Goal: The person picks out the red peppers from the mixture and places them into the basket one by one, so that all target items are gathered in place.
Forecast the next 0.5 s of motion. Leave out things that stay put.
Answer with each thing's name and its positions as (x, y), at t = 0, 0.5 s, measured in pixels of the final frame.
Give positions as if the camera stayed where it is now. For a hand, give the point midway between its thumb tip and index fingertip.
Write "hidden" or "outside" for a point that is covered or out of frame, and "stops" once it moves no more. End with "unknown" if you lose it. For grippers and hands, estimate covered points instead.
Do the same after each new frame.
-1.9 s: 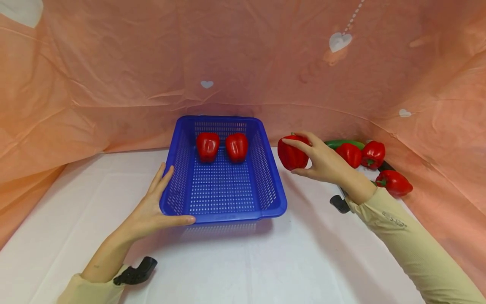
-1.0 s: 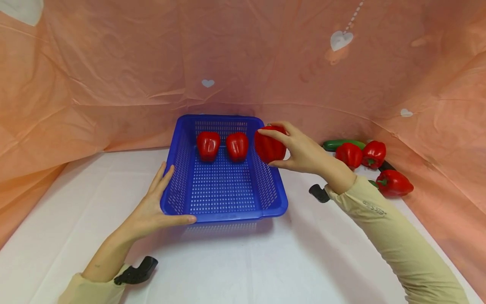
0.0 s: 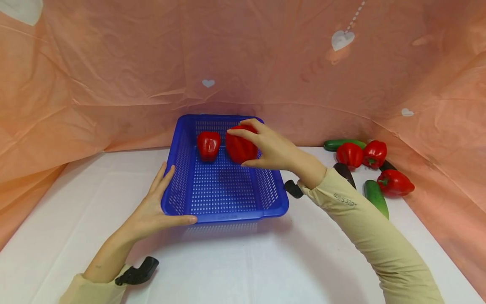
red bell pepper: (241, 145) (232, 149)
right hand: (233, 150) (221, 154)

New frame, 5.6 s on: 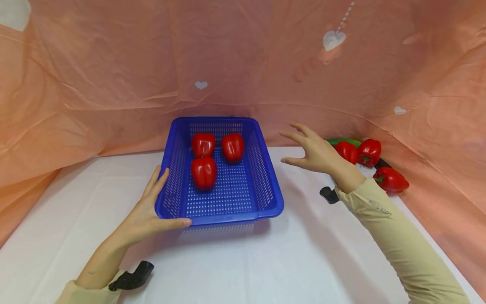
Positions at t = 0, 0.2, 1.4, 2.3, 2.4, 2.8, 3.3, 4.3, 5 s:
red bell pepper: (345, 154) (345, 154) (345, 154) (345, 154) (345, 154) (341, 152) (341, 151) (338, 152) (340, 143)
right hand: (279, 147) (285, 147) (314, 152) (333, 152) (334, 153) (337, 153) (338, 151) (334, 151) (332, 146)

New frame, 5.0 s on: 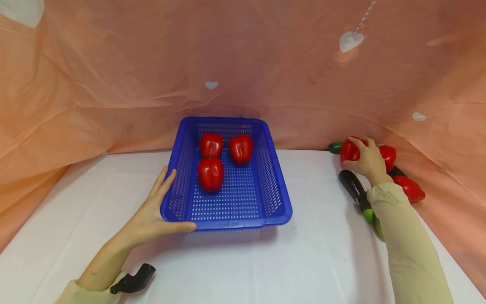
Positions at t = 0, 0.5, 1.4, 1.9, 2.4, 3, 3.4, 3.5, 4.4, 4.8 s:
red bell pepper: (353, 150) (354, 149) (343, 144) (336, 143) (330, 142) (317, 141) (307, 142) (305, 143) (292, 147) (288, 148)
right hand: (344, 151) (343, 150) (335, 148) (329, 147) (322, 146) (310, 147) (301, 149) (299, 150) (288, 155) (283, 156)

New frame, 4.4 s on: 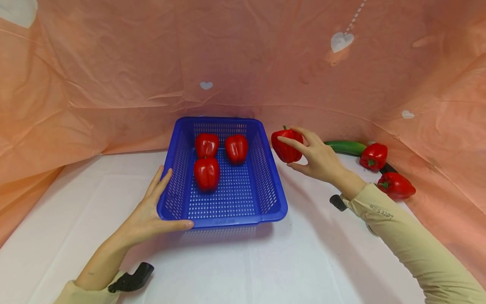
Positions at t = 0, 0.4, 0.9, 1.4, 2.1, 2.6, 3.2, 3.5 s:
red bell pepper: (287, 145) (283, 146) (276, 146) (267, 148) (255, 154) (249, 157) (242, 164) (242, 168)
right hand: (283, 153) (278, 154) (270, 154) (260, 156) (246, 158) (239, 158) (234, 164) (231, 167)

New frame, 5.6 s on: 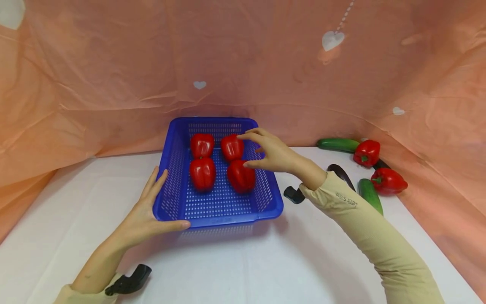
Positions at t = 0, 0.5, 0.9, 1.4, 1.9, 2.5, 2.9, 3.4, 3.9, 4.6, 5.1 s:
red bell pepper: (389, 181) (389, 181) (389, 181) (389, 181) (389, 181) (389, 181) (389, 181) (389, 181) (389, 181) (392, 182) (397, 191)
right hand: (239, 151) (253, 152) (269, 154) (290, 158) (303, 163) (322, 169) (334, 171) (348, 176) (361, 180) (374, 182) (387, 187)

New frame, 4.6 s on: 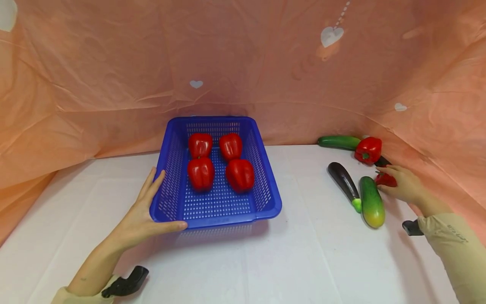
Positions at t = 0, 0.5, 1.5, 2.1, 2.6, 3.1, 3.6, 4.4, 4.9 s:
red bell pepper: (393, 180) (398, 189) (398, 187) (394, 167) (383, 159) (371, 156) (358, 156) (335, 158) (327, 160)
right hand: (375, 180) (389, 185) (394, 185) (390, 167) (378, 160) (366, 156) (353, 158) (331, 161) (323, 163)

